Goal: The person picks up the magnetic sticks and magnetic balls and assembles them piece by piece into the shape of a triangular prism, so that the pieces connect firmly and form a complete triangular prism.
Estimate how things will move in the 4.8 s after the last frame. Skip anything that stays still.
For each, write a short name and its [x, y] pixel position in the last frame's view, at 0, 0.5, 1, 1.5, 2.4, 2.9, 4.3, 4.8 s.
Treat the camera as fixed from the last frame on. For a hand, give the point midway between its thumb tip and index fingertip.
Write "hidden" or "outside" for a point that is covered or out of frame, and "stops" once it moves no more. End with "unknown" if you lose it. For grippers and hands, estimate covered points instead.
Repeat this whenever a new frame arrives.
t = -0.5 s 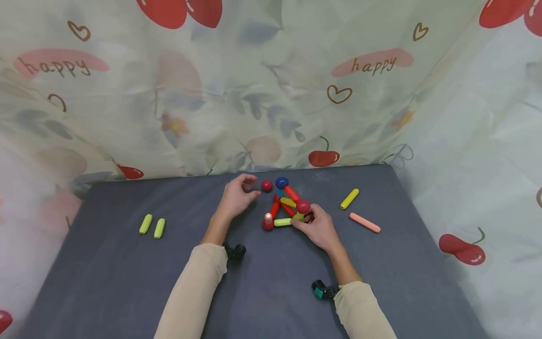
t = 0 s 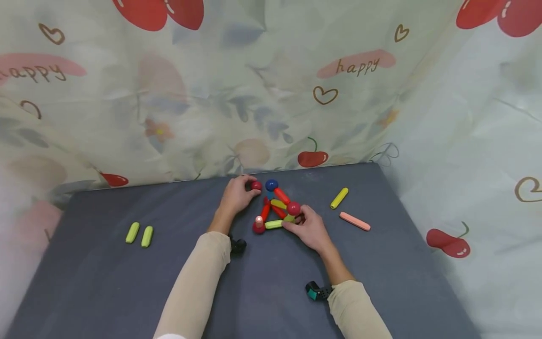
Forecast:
magnetic stick and ball structure: [275, 209] [275, 208] [273, 208] [270, 206] [266, 207] stops
red magnetic ball: [257, 186] [257, 207] [265, 220] [275, 220] [284, 206] stops
long pink magnetic stick: [355, 221] [355, 221] [355, 221] [355, 221] [348, 221] [345, 220] [267, 216] [268, 216]
left hand: [260, 184] [259, 205] [254, 209] [254, 205] [255, 220] [255, 220] [255, 220] [206, 217]
right hand: [289, 219] [287, 217] [286, 211] [269, 231] [329, 211] [339, 217] [270, 205] [277, 218]

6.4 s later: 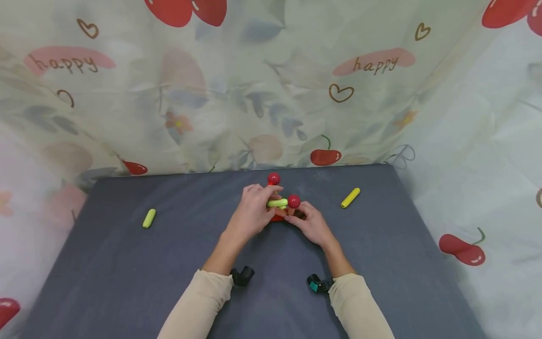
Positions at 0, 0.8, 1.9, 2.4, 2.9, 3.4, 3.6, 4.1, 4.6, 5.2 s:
magnetic stick and ball structure: [279, 202] [273, 200] [269, 199] [266, 199] [264, 199] [269, 197] stops
short pink magnetic stick: [280, 214] [262, 219] [253, 210] [253, 210] [253, 210] [253, 210] [253, 210] [253, 210] [253, 210] hidden
red magnetic ball: [294, 202] [261, 210] [252, 201] stops
short lime green magnetic stick: [278, 202] [260, 195] [258, 187] stops
long yellow magnetic stick: [350, 197] [350, 197] [318, 182] [268, 183] [264, 204] [269, 204] stops
short lime green magnetic stick: [149, 218] [149, 218] [149, 218] [149, 218] [149, 218] [149, 218] [149, 218] [148, 217] [179, 202] [267, 194]
left hand: [279, 198] [267, 217] [256, 211] [256, 211] [255, 211] [256, 208] [249, 206] [166, 207] [186, 200] [273, 195]
right hand: [286, 213] [282, 224] [317, 186] [268, 187] [266, 205] [277, 200] [279, 207] stops

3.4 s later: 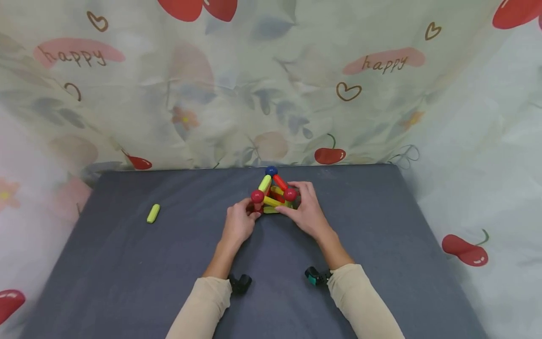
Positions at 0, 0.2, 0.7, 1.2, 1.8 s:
short lime green magnetic stick: [153, 213] [153, 213] [154, 212] [185, 197] [273, 192]
left hand: [260, 205] [253, 203] [170, 202] [190, 195] [278, 192]

